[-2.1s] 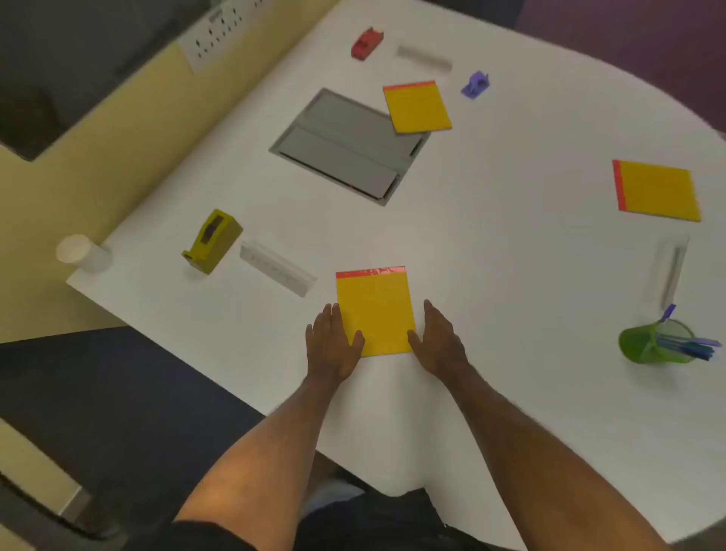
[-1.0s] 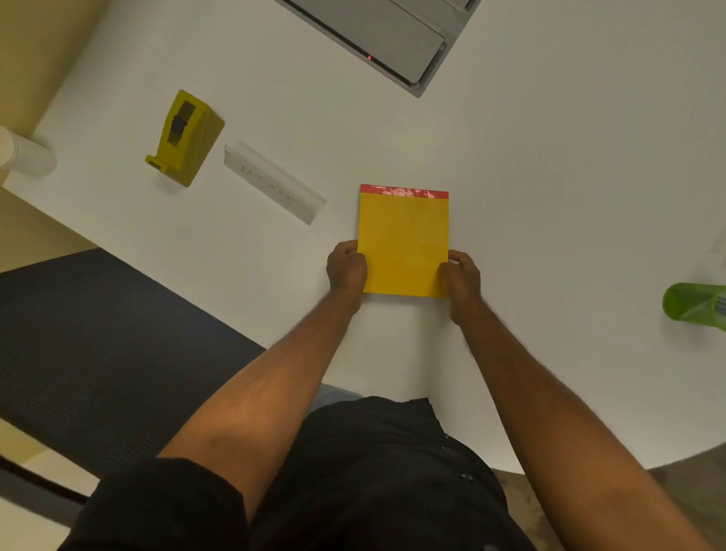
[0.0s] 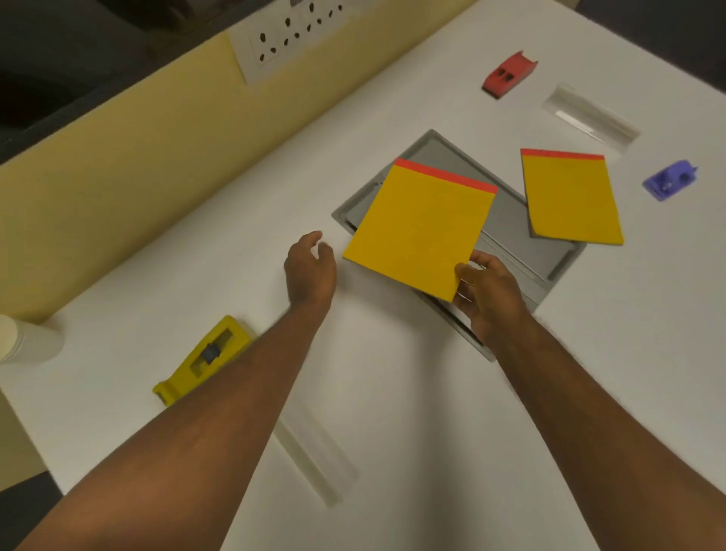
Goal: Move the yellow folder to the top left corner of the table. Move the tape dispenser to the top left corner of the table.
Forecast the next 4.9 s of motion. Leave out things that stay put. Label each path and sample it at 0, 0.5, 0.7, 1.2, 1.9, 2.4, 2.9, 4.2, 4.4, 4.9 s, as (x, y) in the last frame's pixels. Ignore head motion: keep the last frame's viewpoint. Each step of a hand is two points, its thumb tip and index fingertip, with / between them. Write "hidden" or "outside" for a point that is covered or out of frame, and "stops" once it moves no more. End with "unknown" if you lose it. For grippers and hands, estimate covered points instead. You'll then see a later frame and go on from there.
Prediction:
yellow folder with red edge: (422, 229) (375, 163) (361, 149) (342, 142) stops
left hand: (320, 246)/(319, 234) (325, 254)/(299, 236) (324, 255)/(299, 237) (327, 253)/(299, 235) (325, 253)/(300, 235) (350, 303)/(329, 276) (397, 522)/(375, 452) (157, 423)/(131, 408) (169, 398)/(144, 384) (173, 393)/(159, 390)
right hand: (459, 271)/(459, 255) (393, 195)/(396, 185) (373, 176)/(379, 168) (362, 175)/(360, 171) (390, 183)/(387, 173) (446, 327)/(446, 308) outside/(505, 510) (257, 400)/(277, 361) (236, 365)/(259, 333) (235, 335)/(241, 317)

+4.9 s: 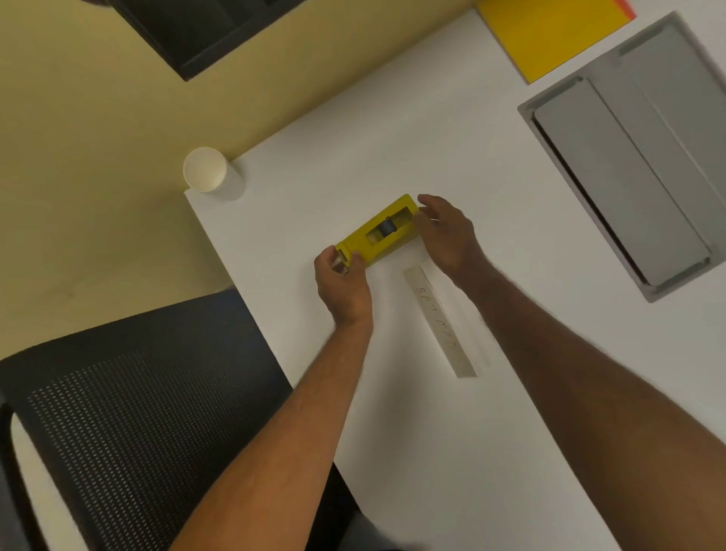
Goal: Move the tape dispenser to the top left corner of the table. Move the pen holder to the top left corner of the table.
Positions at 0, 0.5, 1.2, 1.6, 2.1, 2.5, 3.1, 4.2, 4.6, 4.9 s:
yellow tape dispenser: (380, 232) (416, 193) (478, 68) (477, 65) stops
left hand: (352, 253)/(336, 248) (379, 192)/(373, 179) (454, 29)/(458, 22) (456, 18)/(458, 4) (440, 67)/(428, 47) (477, 204)/(470, 185) (524, 476)/(525, 440) outside outside outside
right hand: (420, 215)/(420, 199) (450, 187)/(457, 173) (493, 83)/(517, 79) (493, 75)/(512, 75) (521, 121)/(531, 120) (552, 275)/(561, 263) outside/(604, 528) outside outside outside

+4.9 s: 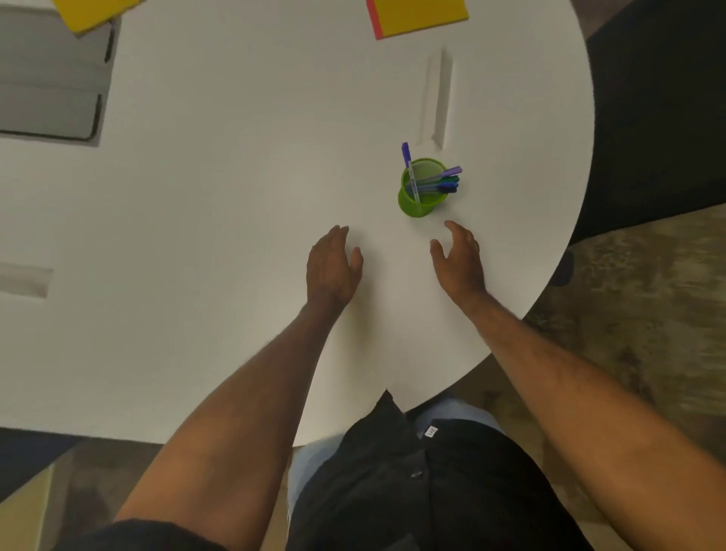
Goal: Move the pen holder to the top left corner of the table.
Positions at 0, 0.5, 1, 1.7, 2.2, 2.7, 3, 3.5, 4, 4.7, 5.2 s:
green pen holder with pens: (423, 187) (423, 187) (423, 196) (328, 292) (129, 367) outside outside outside outside outside outside
left hand: (353, 250)/(341, 231) (419, 207)/(389, 184) (425, 218)/(405, 188) (334, 328)/(300, 282) (132, 415)/(107, 374) outside outside outside outside outside outside
right hand: (437, 243)/(449, 224) (434, 212)/(445, 177) (425, 220)/(432, 188) (320, 336)/(339, 277) (111, 424)/(135, 356) outside outside outside outside outside outside

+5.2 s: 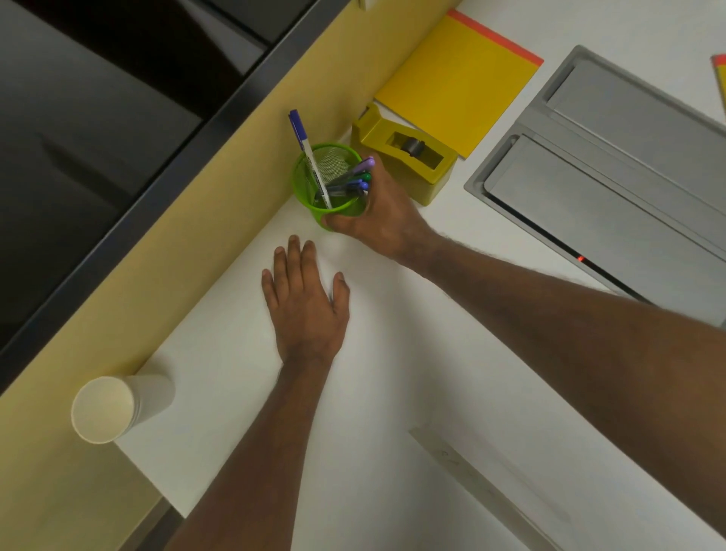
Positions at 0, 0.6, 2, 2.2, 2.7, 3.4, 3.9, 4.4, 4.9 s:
left hand: (333, 276)/(304, 248) (336, 291)/(307, 261) outside outside outside outside unknown
right hand: (319, 220)/(346, 170) (400, 287)/(422, 236) outside outside outside outside unknown

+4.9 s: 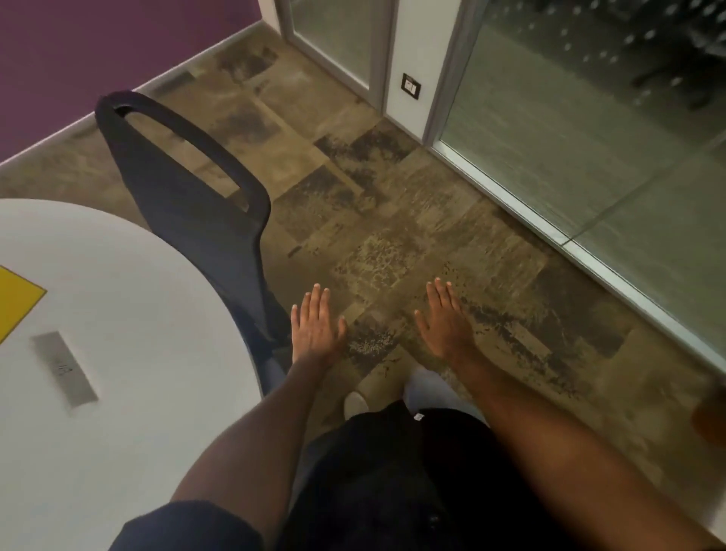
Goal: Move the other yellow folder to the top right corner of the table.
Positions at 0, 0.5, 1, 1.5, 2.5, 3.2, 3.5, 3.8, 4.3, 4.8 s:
yellow folder with red edge: (16, 300) (16, 300) (16, 300) (16, 300) (16, 300) (16, 300) (16, 300) (16, 300) (1, 320) (6, 320)
left hand: (341, 315)/(323, 290) (330, 203)/(310, 191) (296, 129)/(276, 134) (209, 87)/(187, 87) (15, 136)/(2, 163) outside outside outside/(7, 314) outside/(10, 322) outside/(14, 319)
right hand: (419, 309)/(434, 283) (392, 189)/(398, 171) (344, 114)/(344, 103) (246, 54)/(243, 42) (11, 104)/outside outside outside outside outside outside

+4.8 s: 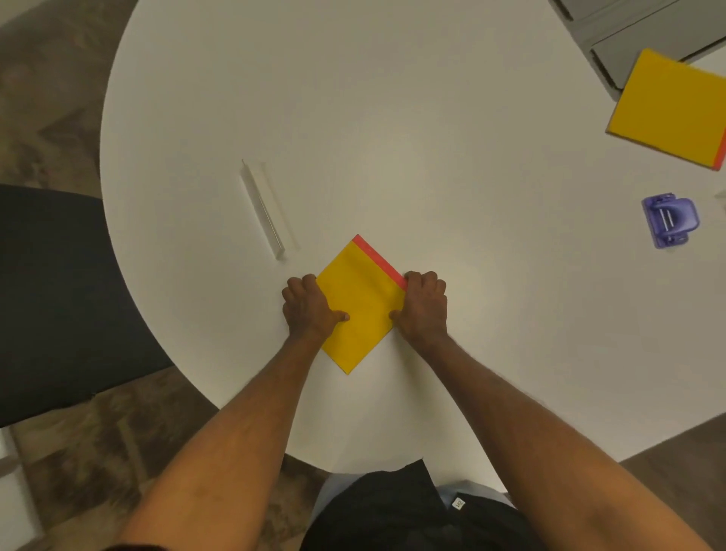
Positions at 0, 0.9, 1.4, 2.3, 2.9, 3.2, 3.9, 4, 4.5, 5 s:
yellow folder with red edge: (356, 303) (442, 368) (602, 363) outside outside outside outside outside outside outside
left hand: (350, 316)/(310, 284) (388, 340)/(385, 333) (556, 380)/(543, 357) outside outside outside outside outside stops
right hand: (395, 313)/(408, 282) (516, 402)/(512, 390) (699, 431)/(688, 414) outside outside outside outside outside outside outside

